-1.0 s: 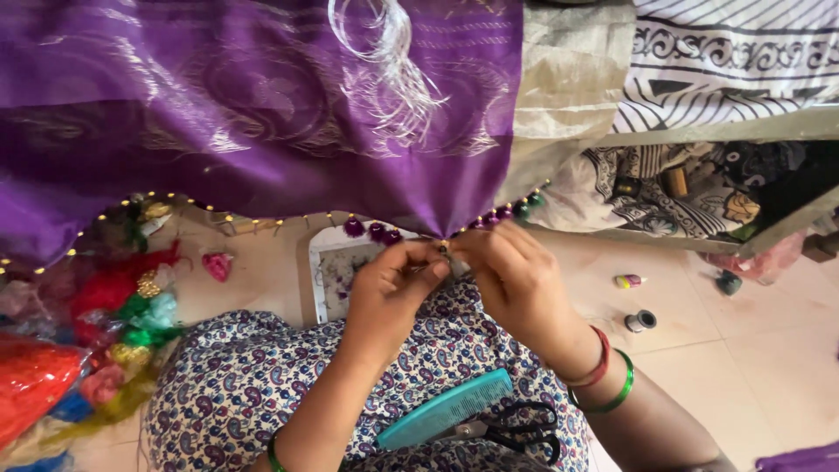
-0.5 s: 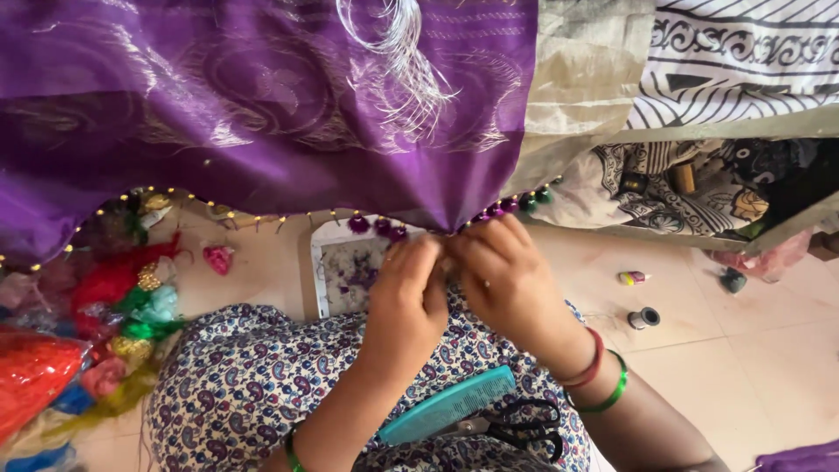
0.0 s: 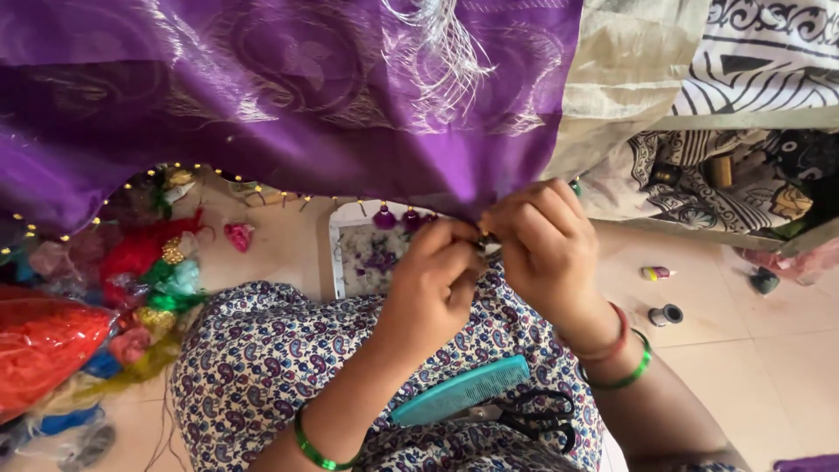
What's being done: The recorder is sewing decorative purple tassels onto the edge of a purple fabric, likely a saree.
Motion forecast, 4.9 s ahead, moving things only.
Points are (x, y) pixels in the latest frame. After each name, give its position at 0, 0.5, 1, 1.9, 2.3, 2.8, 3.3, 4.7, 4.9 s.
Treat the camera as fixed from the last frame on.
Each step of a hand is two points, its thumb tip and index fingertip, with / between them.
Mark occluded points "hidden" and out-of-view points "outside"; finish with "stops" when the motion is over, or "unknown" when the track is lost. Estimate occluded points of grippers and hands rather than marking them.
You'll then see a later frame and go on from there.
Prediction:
black-handled metal scissors: (503, 414) (503, 414) (503, 414) (503, 414) (503, 414) (503, 414) (503, 414) (508, 417) (549, 411)
dark green thread tassel: (482, 244) (473, 233) (456, 236) (476, 226) (466, 231) (455, 237) (488, 236) (472, 193) (452, 200)
left hand: (475, 267)/(476, 258) (465, 246)/(468, 224) (445, 222)/(444, 222) (477, 232)/(474, 222) (456, 235)/(457, 233) (471, 240)/(463, 233) (473, 223)/(469, 223) (472, 204)/(467, 206) (450, 215)/(445, 217)
right hand: (499, 217)/(495, 215) (486, 248)/(486, 242) (501, 241)/(471, 227) (501, 225)/(492, 217) (476, 227)/(475, 198) (491, 234)/(486, 221) (526, 236)/(530, 235) (552, 440)/(539, 415) (595, 434)/(575, 403)

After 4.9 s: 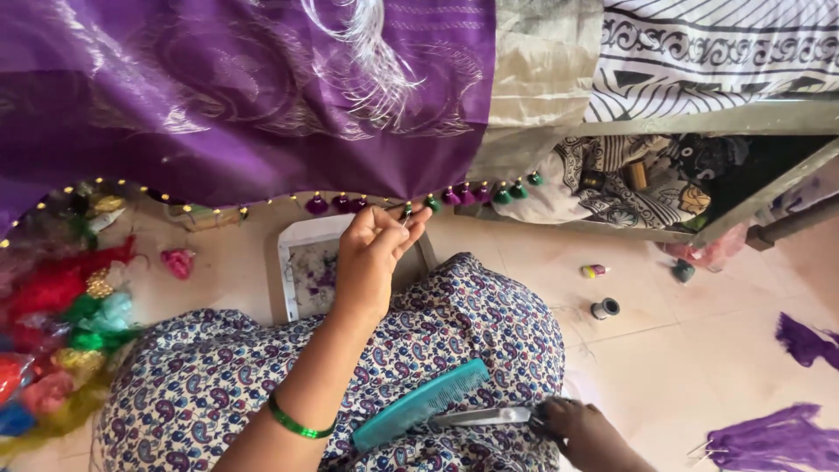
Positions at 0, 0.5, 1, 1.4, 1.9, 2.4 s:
black-handled metal scissors: (516, 416) (504, 337) (516, 317) (544, 277) (472, 240) (458, 238)
left hand: (405, 227)/(400, 229) (383, 245)/(378, 247) (395, 206)/(395, 196) (419, 210)/(426, 209) (403, 227)/(414, 227) (403, 227)/(411, 226)
right hand: (561, 434)/(541, 405) (533, 389)/(533, 384) (532, 370)/(545, 362) (557, 339)/(582, 309) (499, 303)/(524, 253) (488, 297)/(518, 255)

